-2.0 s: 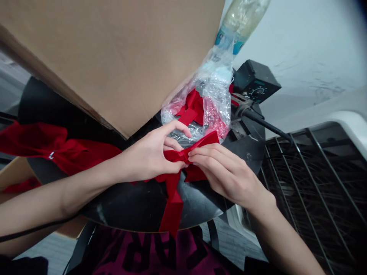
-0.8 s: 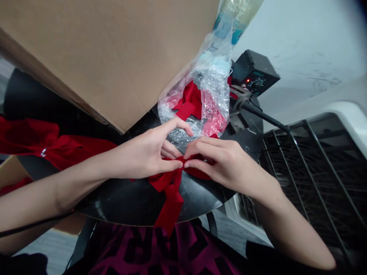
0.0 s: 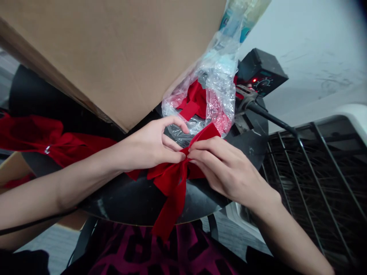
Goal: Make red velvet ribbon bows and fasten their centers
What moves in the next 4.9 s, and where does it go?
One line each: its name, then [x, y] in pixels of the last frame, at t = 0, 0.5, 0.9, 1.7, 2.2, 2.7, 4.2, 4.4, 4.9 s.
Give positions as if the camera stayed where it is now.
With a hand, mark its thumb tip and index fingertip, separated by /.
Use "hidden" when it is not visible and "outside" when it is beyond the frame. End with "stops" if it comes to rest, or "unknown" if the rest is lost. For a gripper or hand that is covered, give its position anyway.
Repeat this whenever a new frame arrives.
red velvet ribbon bow: [185, 157] [185, 160] [186, 158] [188, 138] [189, 137] [192, 142] [186, 145] stops
black soldering iron: [271, 118] [271, 118] [271, 118] [271, 118] [271, 118] [271, 118] [257, 178] [253, 176] [248, 174]
left hand: [188, 160]/[188, 135] [195, 166]/[196, 138] [196, 162]/[196, 137] [194, 142]/[191, 121] [191, 137]/[189, 111] [193, 141]/[190, 139] [184, 148]/[190, 142] stops
right hand: [196, 163]/[188, 160] [188, 160]/[188, 158] [193, 154]/[188, 154] [224, 147]/[216, 141] [195, 151]/[190, 153] [235, 167]/[231, 165] [225, 161]/[225, 160] [219, 161]/[221, 162] [213, 161]/[217, 159]

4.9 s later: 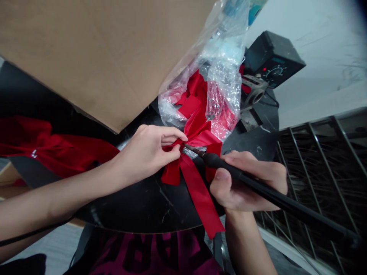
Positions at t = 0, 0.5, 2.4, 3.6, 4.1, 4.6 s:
red velvet ribbon bow: [184, 145] [184, 146] [183, 142] outside hidden hidden
red velvet ribbon bow: [35, 153] [35, 153] [35, 153] [35, 153] [30, 150] [165, 219]
black soldering iron: [261, 188] [260, 192] [360, 146] [284, 113] stops
left hand: [181, 150]/[190, 142] [182, 150]/[190, 143] [181, 146]/[189, 139] outside unknown
right hand: [215, 166]/[220, 164] [214, 170]/[222, 169] [340, 127]/[339, 133] [148, 170]/[162, 158] [30, 161]/[52, 150] [163, 215]/[161, 199]

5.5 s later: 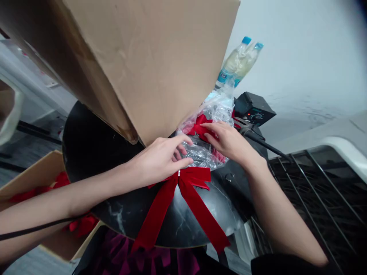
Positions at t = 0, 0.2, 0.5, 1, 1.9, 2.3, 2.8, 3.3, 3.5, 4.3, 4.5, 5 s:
red velvet ribbon bow: [179, 175] [180, 173] [180, 173] [181, 172] [200, 164] [202, 163] [203, 163] [204, 162] [203, 162] [204, 161] [203, 161] [208, 164]
short red velvet strip: [201, 130] [201, 141] [204, 141] [214, 154] [219, 173] [211, 162] [207, 161] [205, 159] [205, 159] [204, 156] [204, 156] [208, 160]
left hand: [194, 161]/[194, 146] [207, 147]/[205, 133] [201, 149]/[202, 143] [194, 175]/[192, 159] [208, 169]/[197, 155] [205, 167]/[197, 154] [206, 164]/[198, 158] [202, 160]/[199, 156] [201, 160]/[202, 158] [202, 156]/[201, 153] [201, 156]/[201, 154] [207, 160]/[197, 152]
right hand: [205, 135]/[198, 129] [207, 146]/[202, 142] [208, 145]/[209, 144] [214, 157]/[213, 156] [220, 173]/[221, 174] [215, 168]/[216, 166] [209, 166]/[210, 165] [208, 163]/[212, 168] [207, 163]/[211, 168] [208, 161]/[210, 167] [207, 161]/[209, 167] [211, 165]/[213, 173]

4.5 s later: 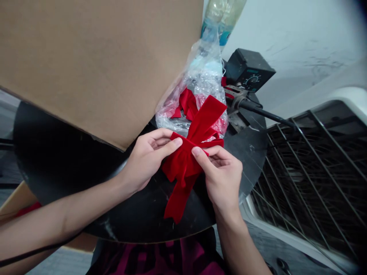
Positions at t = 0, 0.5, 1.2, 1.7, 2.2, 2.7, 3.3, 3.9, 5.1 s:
red velvet ribbon bow: [188, 150] [193, 152] [190, 154] [187, 154] [184, 164] [171, 142] [174, 149] [186, 157] [180, 162]
short red velvet strip: [189, 143] [193, 148] [193, 151] [191, 151] [186, 158] hidden hidden hidden hidden
left hand: [185, 144]/[184, 142] [191, 148]/[178, 140] [189, 161]/[183, 146] [188, 164]/[170, 144] [189, 163]/[188, 164] [180, 138]/[171, 138] [184, 145]/[175, 143] [189, 153]/[181, 149] [190, 165]/[183, 151]
right hand: [194, 148]/[197, 155] [198, 153]/[202, 160] [195, 154]/[201, 155] [193, 154]/[198, 160] [202, 178]/[189, 167] [215, 247]/[206, 227] [196, 164]/[196, 164] [218, 151]/[217, 149] [197, 174]/[185, 170]

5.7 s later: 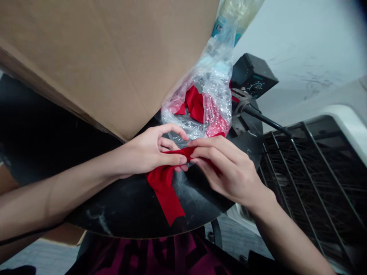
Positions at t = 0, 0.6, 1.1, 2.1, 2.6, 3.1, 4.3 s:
left hand: [193, 160]/[188, 143] [195, 159]/[197, 148] [196, 164]/[196, 148] [192, 175]/[195, 153] [197, 171]/[198, 151] [196, 158]/[193, 152] [194, 169]/[193, 149]
right hand: [196, 163]/[190, 160] [202, 169]/[195, 167] [207, 173]/[201, 167] [198, 160]/[191, 156] [201, 167]/[194, 159] [206, 172]/[194, 168] [191, 165]/[186, 159]

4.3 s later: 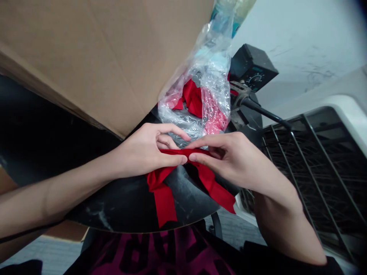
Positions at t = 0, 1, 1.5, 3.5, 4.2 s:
red velvet ribbon bow: [187, 154] [187, 141] [184, 137] [182, 150] [182, 150]
black soldering iron: [267, 113] [267, 113] [267, 113] [261, 184] hidden
left hand: [192, 163]/[191, 143] [186, 146]/[184, 141] [189, 138]/[185, 131] [179, 151]/[186, 148] [181, 152]/[188, 148]
right hand: [189, 160]/[184, 154] [199, 155]/[196, 149] [180, 154]/[179, 151] [225, 176]/[228, 171] unknown

